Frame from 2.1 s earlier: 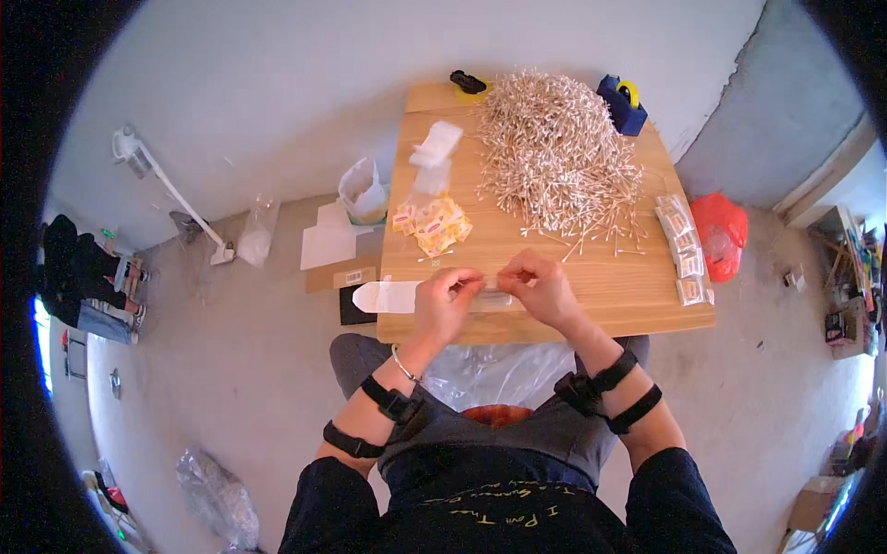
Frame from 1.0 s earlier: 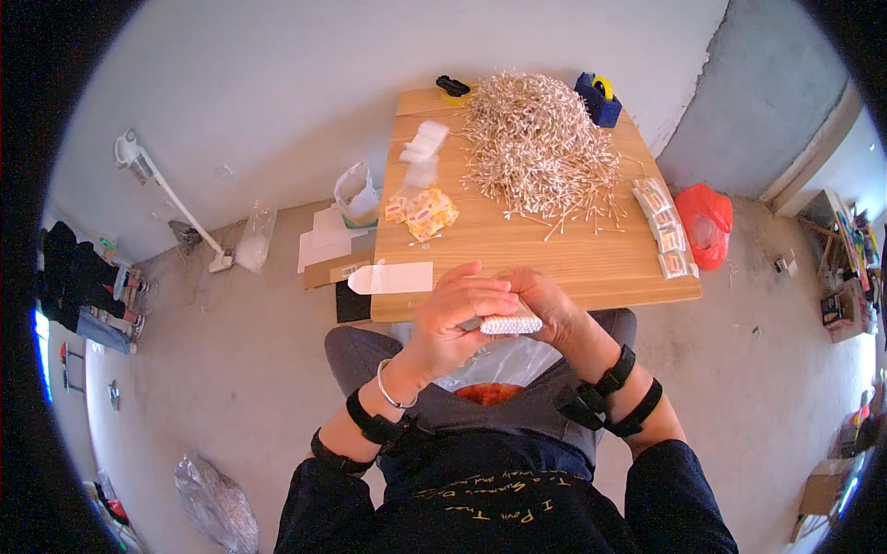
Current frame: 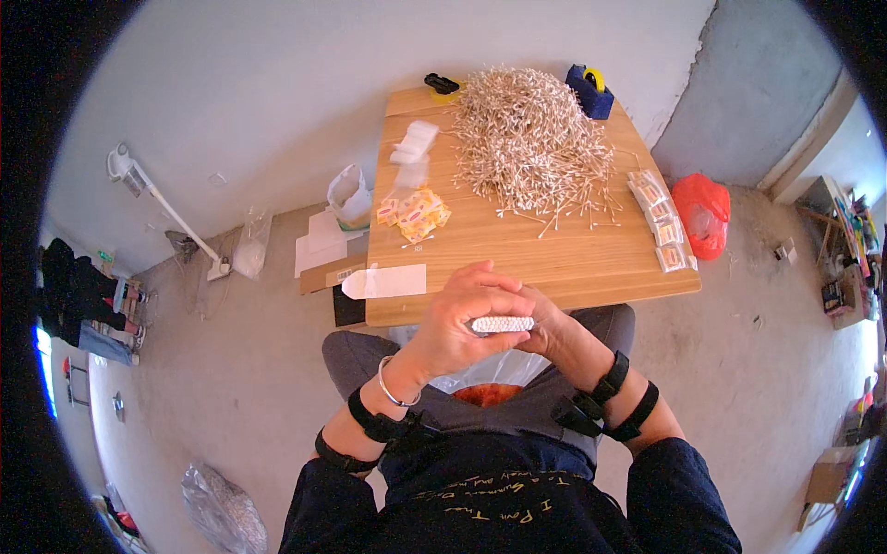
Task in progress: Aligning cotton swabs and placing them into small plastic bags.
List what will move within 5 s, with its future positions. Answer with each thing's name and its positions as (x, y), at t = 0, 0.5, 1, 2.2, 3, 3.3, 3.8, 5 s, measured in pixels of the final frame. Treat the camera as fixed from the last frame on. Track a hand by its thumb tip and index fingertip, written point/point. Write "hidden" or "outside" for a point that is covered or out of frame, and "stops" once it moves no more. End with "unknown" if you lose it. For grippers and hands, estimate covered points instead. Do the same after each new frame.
filled bag of cotton swabs with yellow label: (502, 324) (498, 326) (482, 300) (470, 271) (471, 278) (470, 281) (471, 277) (684, 275)
left hand: (521, 336)/(525, 316) (522, 339)/(521, 318) (465, 283)/(465, 270) (463, 276)/(462, 273) (463, 287)/(463, 286) (462, 290)/(463, 291) (465, 291)/(469, 286) (447, 297)/(444, 289)
right hand: (492, 280)/(468, 286) (488, 285)/(466, 291) (484, 270)/(490, 275) (483, 272)/(485, 269) (484, 284)/(488, 283) (483, 285)/(487, 286) (485, 285)/(487, 283) (678, 266)/(679, 271)

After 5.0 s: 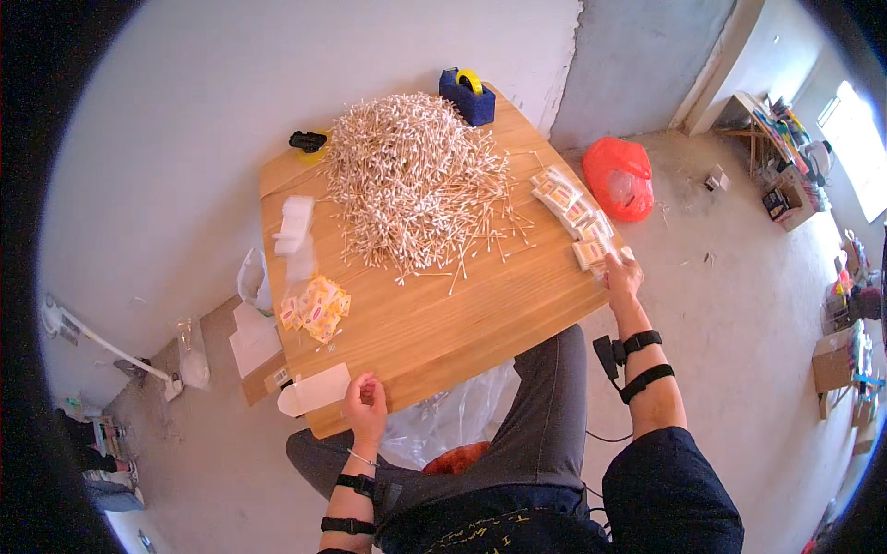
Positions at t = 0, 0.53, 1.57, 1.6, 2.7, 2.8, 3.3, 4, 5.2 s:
empty small clear plastic bag: hidden hidden (302, 266) (298, 273) (278, 398) (281, 408) (274, 412) (258, 396) (281, 411)
left hand: (374, 385)/(368, 377) (376, 385)/(370, 379) (384, 391)/(374, 380) (382, 390)/(371, 378) (284, 406)/(279, 407) (289, 409)/(282, 409) (276, 414)/(274, 413) (273, 405)/(273, 413) (297, 413)/(308, 411)
right hand: (603, 256)/(606, 260) (538, 250)/(557, 235) (315, 252)/(317, 258) (311, 256)/(312, 264) (290, 386)/(300, 391) (283, 391)/(295, 394) (289, 411)/(293, 404) (275, 389)/(274, 388) (292, 389)/(297, 386)

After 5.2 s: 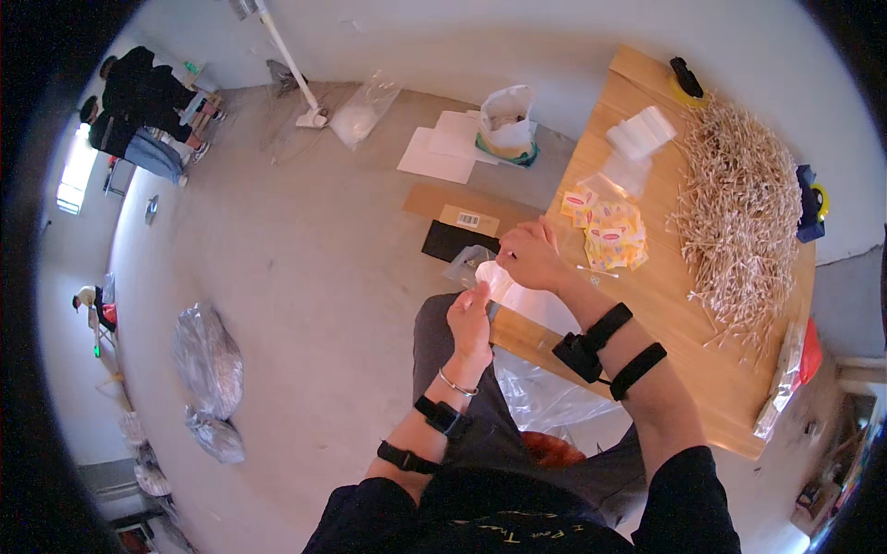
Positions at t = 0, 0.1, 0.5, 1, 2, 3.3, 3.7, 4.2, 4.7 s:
small bunch of cotton swabs: hidden hidden hidden hidden (665, 303) (613, 332) (606, 319) stops
left hand: (485, 283)/(493, 289) (489, 286)/(496, 294) (488, 289)/(496, 298) (481, 290)/(474, 296) (590, 342)/(598, 313) (597, 334)/(607, 307) (573, 327)/(587, 297) (576, 320)/(594, 292) (574, 321)/(586, 296)
right hand: (502, 257)/(504, 257) (506, 258)/(507, 258) (505, 264)/(507, 265) (537, 265)/(546, 242) (637, 316)/(666, 298) (659, 333)/(693, 318) (632, 337)/(654, 312) (633, 330)/(652, 296) (635, 339)/(642, 315)

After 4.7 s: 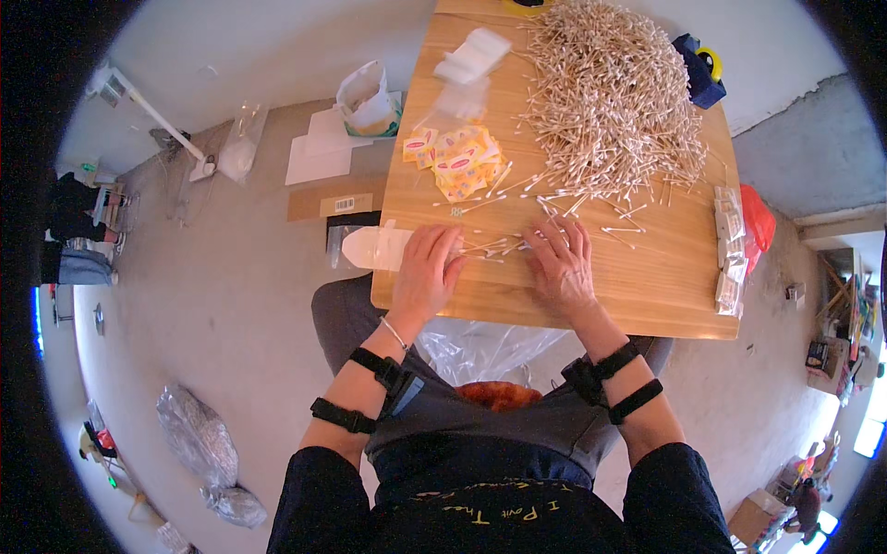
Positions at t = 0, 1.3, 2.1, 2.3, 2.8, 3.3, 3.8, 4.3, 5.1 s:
small bunch of cotton swabs: (491, 248) (478, 253) (478, 253) (478, 254) (470, 253) (461, 251) (453, 254) (452, 254) (464, 254)
left hand: (461, 260)/(460, 231) (465, 263)/(463, 237) (467, 266)/(455, 227) (466, 266)/(455, 227) (457, 260)/(434, 216) (416, 239)/(411, 212) (414, 239)/(411, 213) (416, 239)/(413, 213) (452, 248)/(442, 228)
right hand: (537, 258)/(533, 230) (490, 215)/(489, 205) (509, 220)/(519, 217) (505, 227)/(513, 228) (486, 232)/(487, 227) (499, 243)/(500, 238) (480, 279)/(478, 273) (475, 272)/(477, 264) (491, 236)/(496, 230)

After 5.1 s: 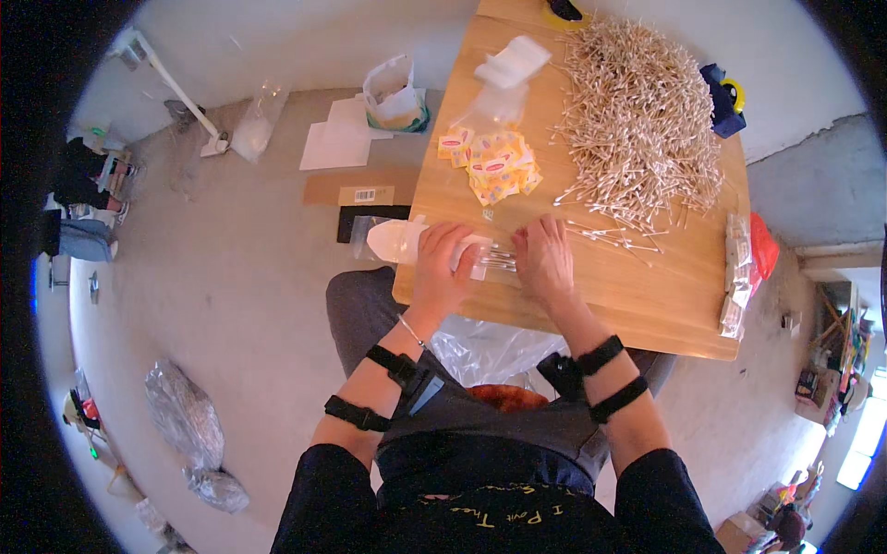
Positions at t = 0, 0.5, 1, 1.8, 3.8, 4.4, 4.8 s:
small bunch of cotton swabs: (488, 258) (496, 261) (496, 261) (479, 255) (469, 258) stops
single cotton swab: hidden (500, 300) (515, 321) hidden hidden hidden hidden
left hand: (477, 250)/(470, 230) (502, 296)/(497, 299) (489, 341)/(484, 346) (459, 248)/(445, 214) (437, 241)/(448, 213) stops
right hand: (514, 242)/(519, 236) (511, 314)/(520, 316) (524, 334)/(509, 350) (499, 248)/(494, 239) (453, 297)/(488, 245) (462, 288)/(484, 243) (498, 250)/(507, 219)

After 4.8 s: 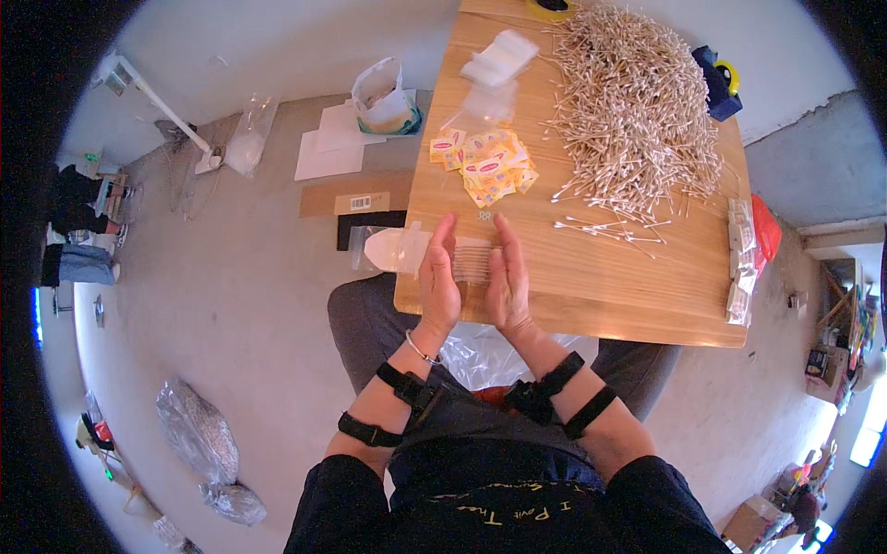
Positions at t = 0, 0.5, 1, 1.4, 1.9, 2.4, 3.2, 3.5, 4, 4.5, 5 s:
few loose cotton swabs: (585, 227) (583, 227) (506, 234) (502, 234) (500, 235) (505, 235) (493, 241) (495, 241) hidden hidden hidden
left hand: (434, 246)/(448, 216) (421, 241)/(437, 216) (437, 239)/(435, 217) (432, 242)/(441, 216) (489, 257)/(480, 228) (488, 255)/(483, 235) (473, 253)/(468, 223) (483, 252)/(484, 232) (446, 243)/(444, 217) (444, 242)/(444, 215) (437, 254)/(442, 219)
right hand: (497, 251)/(505, 218) (580, 239)/(589, 221) (504, 235)/(506, 230) (552, 217)/(554, 208) (531, 242)/(529, 232) (548, 238)/(546, 233) (539, 256)/(535, 232) (517, 337)/(512, 302) (485, 273)/(494, 226) (465, 289)/(493, 237) (475, 280)/(484, 235)

